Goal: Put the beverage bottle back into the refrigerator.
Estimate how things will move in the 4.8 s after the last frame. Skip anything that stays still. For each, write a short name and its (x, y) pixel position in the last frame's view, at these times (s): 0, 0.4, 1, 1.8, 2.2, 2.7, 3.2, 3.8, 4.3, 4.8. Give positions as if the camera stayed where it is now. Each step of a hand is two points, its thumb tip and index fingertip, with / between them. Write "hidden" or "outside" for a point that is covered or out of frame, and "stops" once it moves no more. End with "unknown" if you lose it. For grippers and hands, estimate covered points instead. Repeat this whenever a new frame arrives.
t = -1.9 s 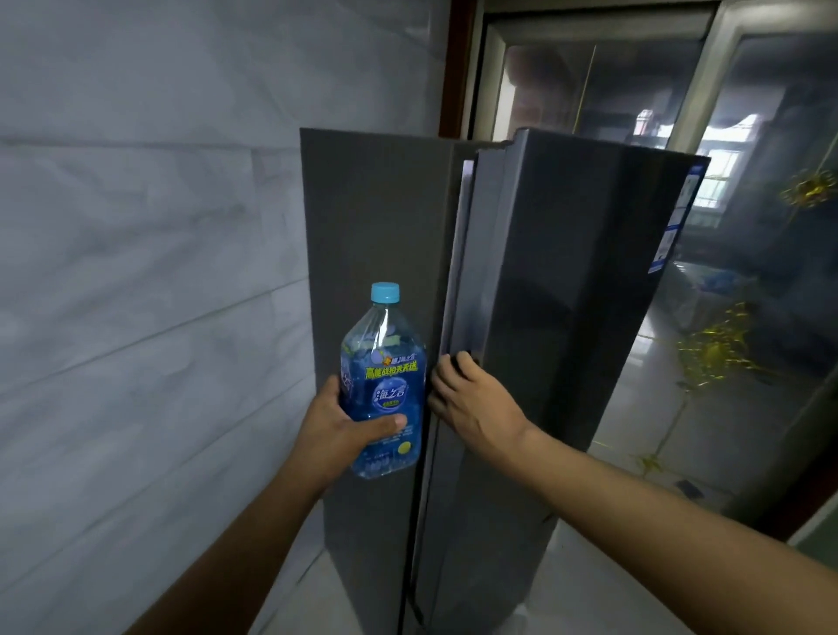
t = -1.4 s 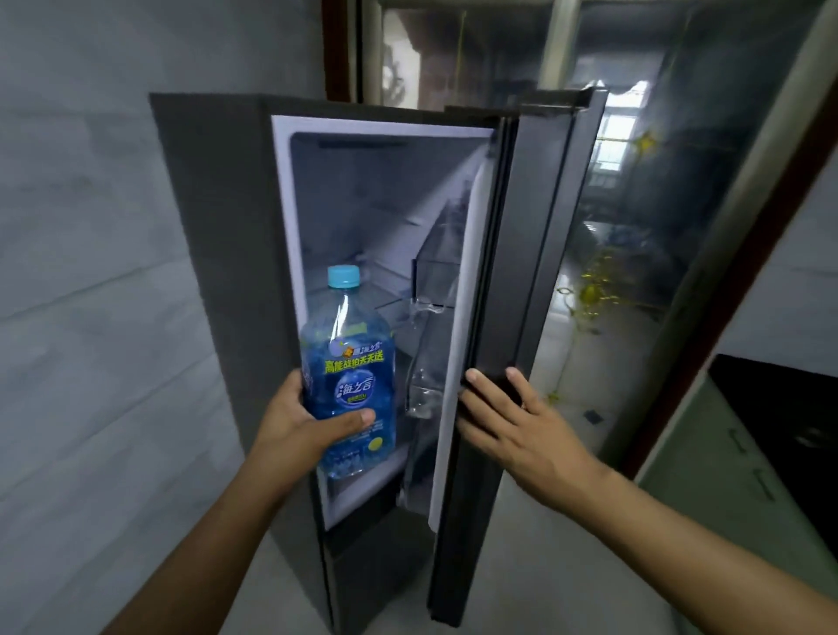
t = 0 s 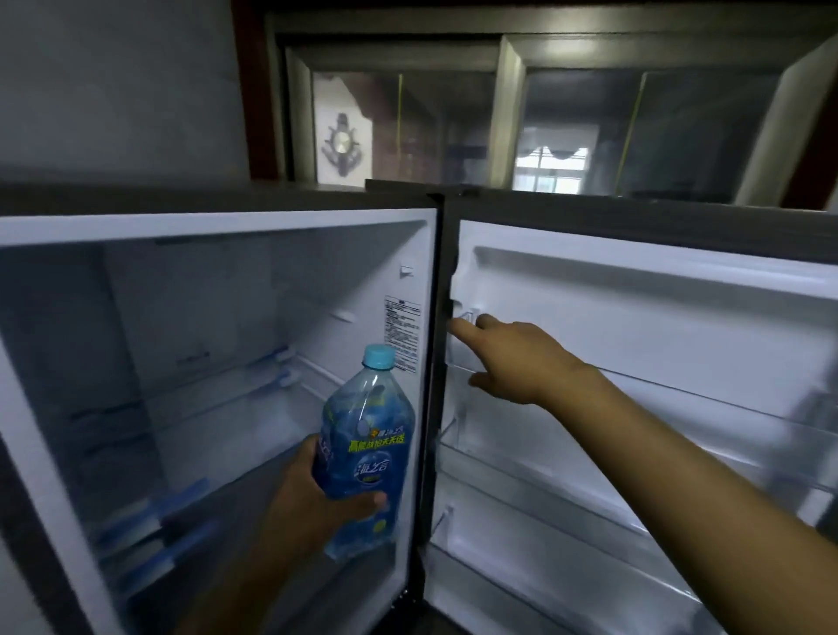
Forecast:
blue beverage bottle: (367, 456) (304, 405) (311, 349) (331, 348) (331, 348) (331, 348) hidden hidden hidden hidden
dark gray upper refrigerator door: (635, 426) (589, 368) (577, 363) (619, 425) (673, 485) outside outside (196, 502) (350, 420) (350, 420)
left hand: (377, 512)/(349, 452) (322, 437)/(300, 410) (331, 376)/(303, 358) (538, 358)/(538, 335) outside/(795, 493) outside/(549, 555) outside outside outside outside
right hand: (471, 379)/(451, 322) (484, 369)/(463, 330) (496, 373)/(475, 332) (588, 432)/(594, 387) outside outside outside/(108, 598) outside outside unknown

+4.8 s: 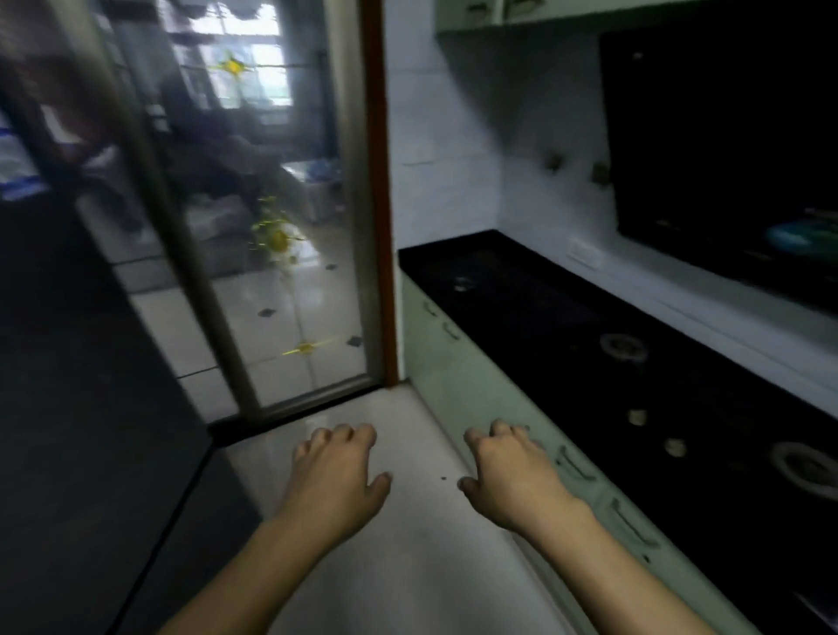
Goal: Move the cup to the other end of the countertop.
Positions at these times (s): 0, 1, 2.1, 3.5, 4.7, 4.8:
small clear glass cup: hidden outside outside outside (534, 298) (523, 290)
left hand: (395, 467)/(375, 440) (837, 565)/(829, 538) outside outside (518, 327)/(523, 315) (509, 316)/(512, 305)
right hand: (456, 477)/(470, 443) outside outside outside (523, 316)/(527, 308) (513, 307)/(518, 299)

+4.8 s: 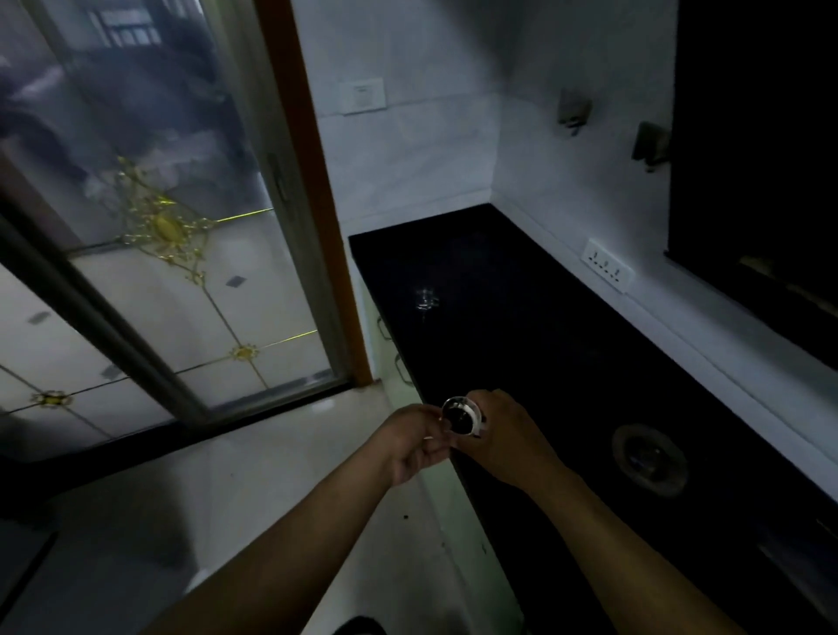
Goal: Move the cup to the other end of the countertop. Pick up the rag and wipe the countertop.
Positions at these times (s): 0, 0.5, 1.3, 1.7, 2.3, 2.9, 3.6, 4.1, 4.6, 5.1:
small clear glass cup: (461, 418) (417, 305) (417, 291) (419, 295) (414, 269) hidden hidden hidden hidden hidden
left hand: (441, 442)/(451, 418) (410, 334)/(420, 325) (415, 318)/(420, 314) (418, 322)/(420, 317) (443, 319)/(453, 299) outside unknown
right hand: (445, 437)/(460, 414) (411, 329)/(424, 315) (417, 313)/(429, 307) (420, 315)/(431, 309) (460, 346)/(477, 339) outside unknown

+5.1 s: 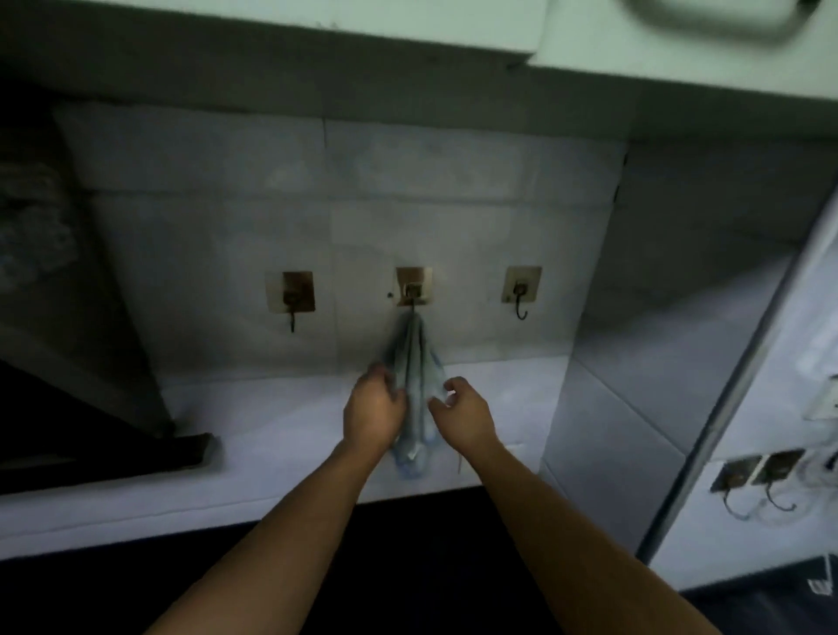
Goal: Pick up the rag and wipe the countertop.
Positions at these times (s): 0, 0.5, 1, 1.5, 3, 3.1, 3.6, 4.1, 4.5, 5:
light blue-green rag: (415, 393) (410, 370) (452, 441) outside (478, 613) outside outside outside outside outside
left hand: (399, 388)/(394, 386) (386, 324)/(393, 332) (470, 378)/(482, 377) outside outside outside outside outside outside outside
right hand: (430, 400)/(442, 391) (449, 331)/(446, 335) (482, 364)/(459, 362) outside outside outside outside outside outside outside

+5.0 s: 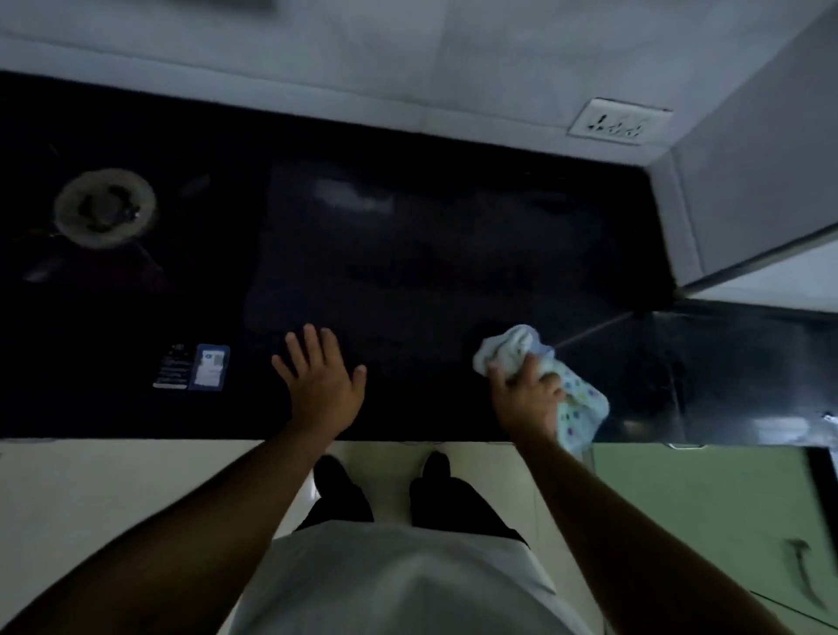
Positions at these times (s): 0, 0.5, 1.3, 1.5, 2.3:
light blue-green rag: (543, 384) (437, 387) (658, 144) (676, 95) outside
left hand: (359, 368)/(328, 335) (413, 354)/(414, 368) (628, 76)/(588, 101) outside outside
right hand: (492, 366)/(526, 362) (451, 363)/(448, 364) outside outside outside

